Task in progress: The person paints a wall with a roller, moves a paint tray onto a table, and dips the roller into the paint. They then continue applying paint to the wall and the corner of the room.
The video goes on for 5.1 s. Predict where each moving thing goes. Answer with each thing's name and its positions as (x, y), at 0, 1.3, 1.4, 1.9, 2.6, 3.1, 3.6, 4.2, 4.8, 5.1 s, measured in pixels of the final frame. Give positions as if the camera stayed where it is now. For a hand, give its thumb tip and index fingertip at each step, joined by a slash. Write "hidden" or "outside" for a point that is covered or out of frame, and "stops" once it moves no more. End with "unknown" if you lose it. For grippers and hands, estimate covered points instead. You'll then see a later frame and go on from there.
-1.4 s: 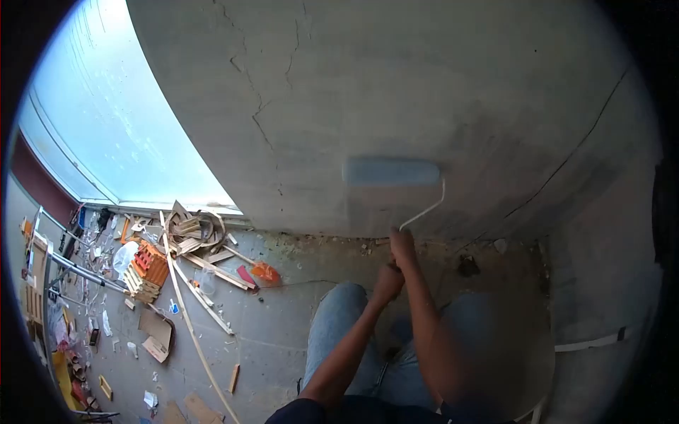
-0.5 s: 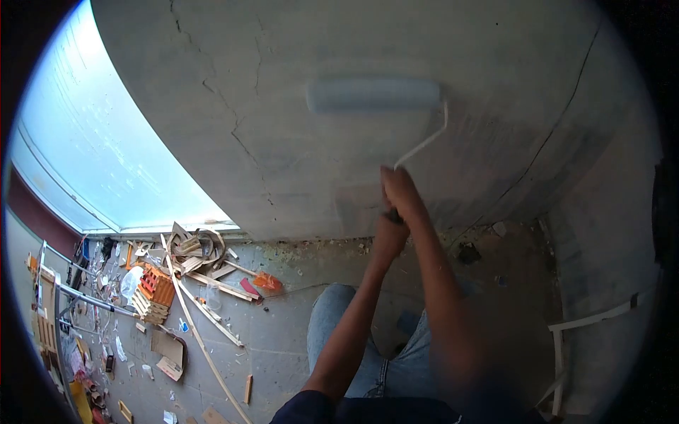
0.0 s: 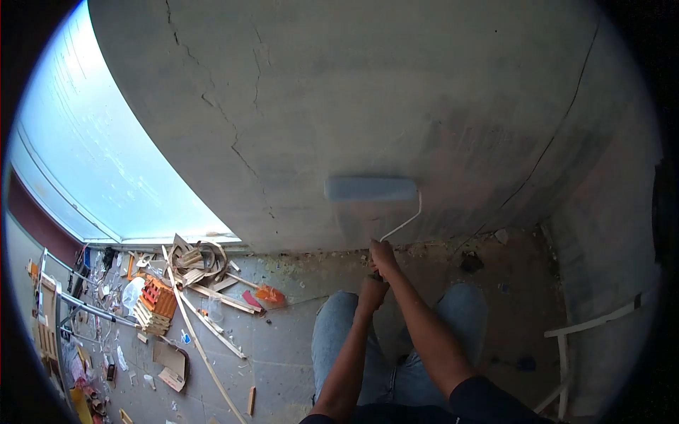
paint roller with blue sleeve: (371, 189) (372, 143) (372, 141) (372, 140) (374, 160) (370, 149) (372, 156) (361, 168) (366, 198) (359, 161)
left hand: (387, 281)/(383, 285) (407, 275)/(404, 263) (382, 275)/(378, 261) (378, 263)/(381, 251) (395, 265)/(403, 262) (389, 259)/(399, 256) (388, 263)/(394, 259) (386, 266)/(395, 261) (379, 281)/(384, 278) (377, 266)/(378, 258)
right hand: (372, 239)/(372, 249) (389, 242)/(387, 256) (391, 237)/(391, 253) (398, 233)/(390, 253) (401, 243)/(397, 266) (395, 238)/(391, 259) (392, 244)/(389, 265) (385, 249)/(383, 267) (382, 264)/(381, 284) (384, 246)/(381, 268)

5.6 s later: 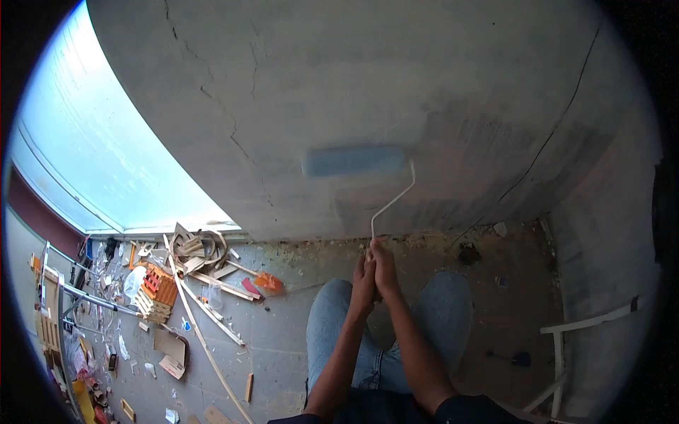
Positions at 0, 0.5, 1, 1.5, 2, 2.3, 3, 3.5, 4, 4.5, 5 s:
paint roller with blue sleeve: (355, 160) (358, 195) (357, 208) (347, 190) (363, 204) (352, 170) (347, 186) (344, 182) (341, 179) (354, 161) (367, 200)
left hand: (371, 260)/(375, 253) (370, 270)/(376, 266) (365, 274)/(372, 273) (356, 270)/(363, 268) (374, 273)/(381, 272) (365, 261)/(368, 256) (359, 267)/(368, 265) (358, 267)/(365, 262) (351, 265)/(357, 263) (366, 264)/(371, 256) (379, 271)/(385, 268)
right hand: (378, 239)/(374, 260) (376, 252)/(370, 272) (369, 257)/(365, 276) (361, 252)/(358, 272) (381, 255)/(375, 276) (374, 242)/(369, 264) (364, 249)/(361, 270) (361, 248)/(355, 268) (355, 248)/(351, 270) (375, 244)/(369, 268) (383, 254)/(381, 275)

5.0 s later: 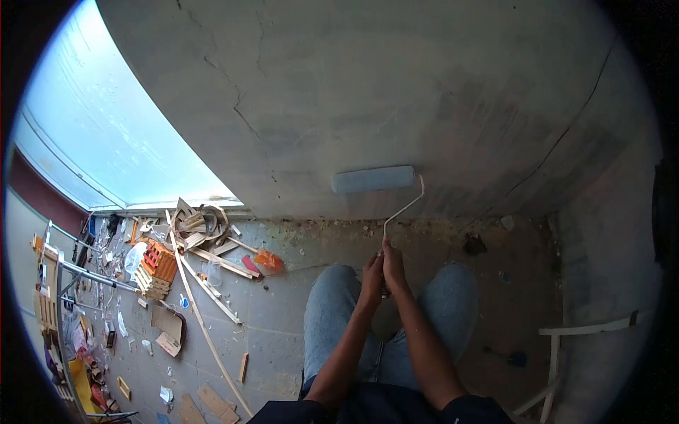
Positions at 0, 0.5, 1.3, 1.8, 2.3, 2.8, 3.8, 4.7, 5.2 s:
paint roller with blue sleeve: (373, 179) (367, 196) (356, 156) (353, 161) (350, 149) (355, 168) (361, 203) (343, 207) (329, 204)
left hand: (382, 255)/(389, 252) (372, 258)/(378, 258) (366, 246)/(371, 248) (361, 248)/(369, 248) (360, 244)/(368, 242) (361, 250)/(368, 248) (367, 260)/(373, 261) (350, 259)/(354, 264) (337, 253)/(341, 258)
right hand: (387, 237)/(384, 259) (376, 240)/(369, 258) (370, 229)/(363, 251) (367, 230)/(361, 253) (366, 226)/(363, 248) (366, 233)/(361, 254) (371, 246)/(366, 265) (354, 245)/(350, 262) (343, 239)/(339, 255)

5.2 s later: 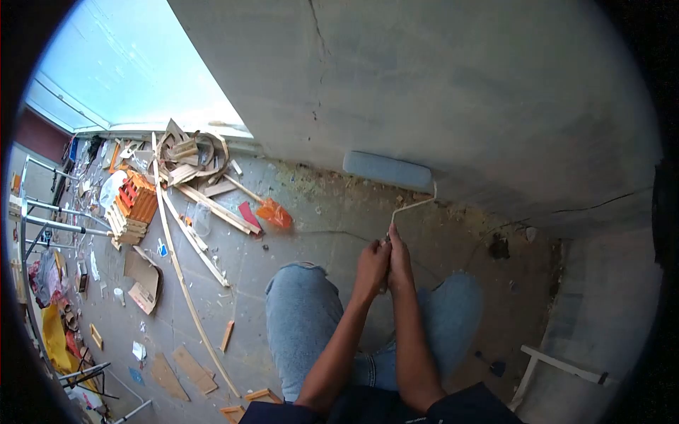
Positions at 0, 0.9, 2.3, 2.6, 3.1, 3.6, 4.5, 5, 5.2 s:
paint roller with blue sleeve: (387, 171) (415, 180) (386, 166) (382, 164) (371, 164) (374, 148) (373, 87) (344, 122) (341, 54)
left hand: (386, 241)/(386, 245) (391, 248)/(396, 251) (372, 241)/(375, 247) (371, 239)/(373, 246) (357, 237)/(362, 243) (365, 238)/(369, 242) (342, 236)/(347, 239) (325, 235)/(329, 241) (320, 219)/(327, 223)
right hand: (397, 223)/(386, 243) (397, 226)/(378, 242) (385, 220)/(375, 238) (379, 222)/(368, 242) (364, 222)/(354, 240) (374, 220)/(362, 241) (351, 211)/(332, 236) (333, 214)/(320, 236) (330, 196)/(317, 223)

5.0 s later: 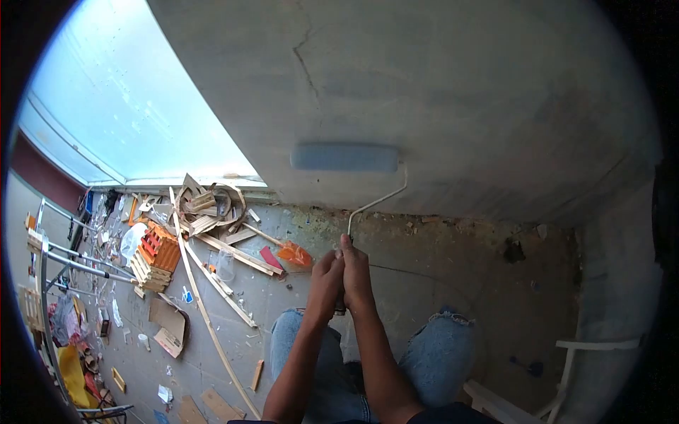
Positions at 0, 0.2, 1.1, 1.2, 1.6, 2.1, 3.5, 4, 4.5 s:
paint roller with blue sleeve: (345, 158) (332, 102) (338, 139) (339, 171) (341, 54) (337, 184) (337, 194) (426, 200) (489, 134)
left hand: (342, 256)/(346, 262) (335, 236)/(342, 241) (340, 236)/(346, 232) (339, 255)/(345, 252) (334, 188)/(341, 188) (336, 258)/(344, 258) (343, 271)/(352, 271) (435, 289)/(438, 287) (479, 231)/(475, 224)
right hand: (347, 237)/(338, 258) (341, 216)/(333, 241) (342, 225)/(340, 240) (342, 244)/(340, 258) (338, 175)/(335, 194) (340, 248)/(337, 262) (344, 257)/(338, 272) (438, 278)/(431, 295) (486, 224)/(473, 235)

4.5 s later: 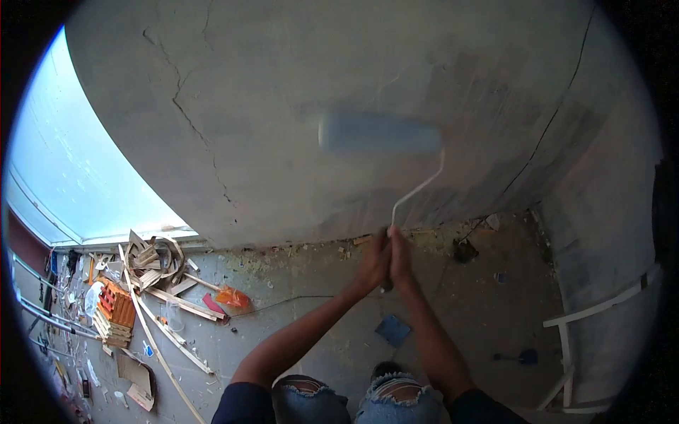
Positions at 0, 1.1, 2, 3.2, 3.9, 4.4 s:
paint roller with blue sleeve: (380, 134) (365, 159) (313, 27) (300, 131) (257, 93) (299, 179)
left hand: (393, 237)/(389, 232) (387, 243)/(390, 238) (364, 158)/(374, 160) (325, 232)/(331, 224) (302, 201)/(314, 194) (323, 263)/(330, 255)
right hand: (397, 228)/(388, 244) (387, 233)/(383, 249) (361, 141)/(363, 173) (321, 221)/(321, 236) (299, 186)/(307, 204) (318, 250)/(322, 262)

